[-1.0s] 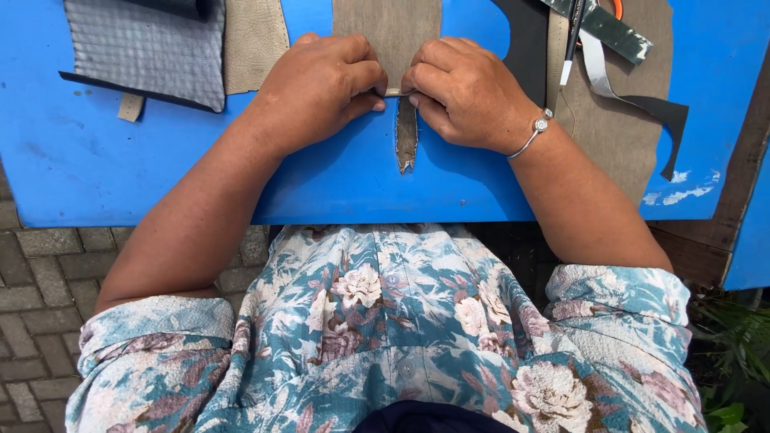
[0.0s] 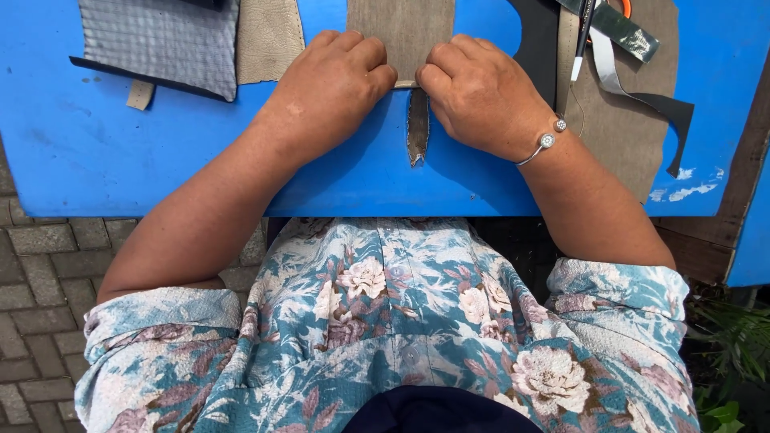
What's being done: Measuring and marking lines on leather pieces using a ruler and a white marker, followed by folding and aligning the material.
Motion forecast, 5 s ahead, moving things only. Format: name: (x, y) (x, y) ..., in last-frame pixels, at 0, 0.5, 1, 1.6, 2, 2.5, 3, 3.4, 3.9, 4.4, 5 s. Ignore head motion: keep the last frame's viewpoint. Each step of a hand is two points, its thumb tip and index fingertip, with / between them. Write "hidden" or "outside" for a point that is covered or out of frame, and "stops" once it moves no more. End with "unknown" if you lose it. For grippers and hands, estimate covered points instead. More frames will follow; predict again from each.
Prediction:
wide taupe leather strip: (402, 24) (402, 20) outside outside outside outside outside outside outside outside outside
left hand: (378, 85)/(381, 82) (382, 72)/(378, 76) (378, 73)/(376, 72) (378, 91)/(381, 87) (373, 85)/(373, 87) (373, 84)/(373, 85) (379, 81)/(376, 80) (379, 83)/(377, 86) (385, 86)/(387, 84) (392, 71)/(384, 63) (390, 84)/(390, 81)
right hand: (427, 71)/(434, 79) (437, 65)/(435, 76) (446, 69)/(437, 75) (436, 77)/(437, 87) (431, 81)/(435, 86) (431, 80)/(435, 82) (429, 82)/(433, 82) (436, 80)/(436, 88) (424, 90)/(430, 83) (425, 56)/(422, 53) (429, 67)/(424, 77)

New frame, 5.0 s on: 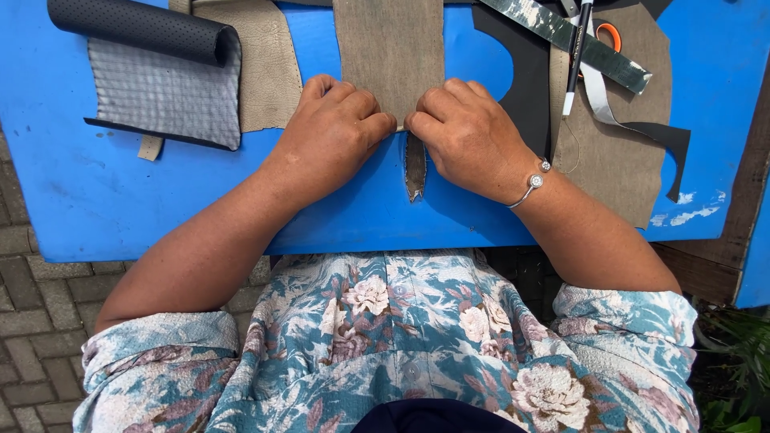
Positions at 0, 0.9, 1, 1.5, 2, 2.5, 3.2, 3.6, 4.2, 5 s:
left hand: (386, 128)/(385, 125) (388, 121)/(382, 122) (384, 116)/(384, 117) (388, 120)/(386, 122) (388, 111)/(379, 127) (395, 120)/(387, 120) (393, 110)/(388, 133) (388, 112)/(384, 132) (386, 115)/(383, 134) (403, 120)/(415, 112)
right hand: (421, 115)/(417, 124) (416, 111)/(425, 123) (424, 108)/(426, 124) (414, 119)/(421, 113) (410, 116)/(424, 122) (413, 121)/(420, 120) (419, 120)/(423, 122) (429, 128)/(431, 115) (426, 112)/(438, 114) (433, 118)/(442, 119)

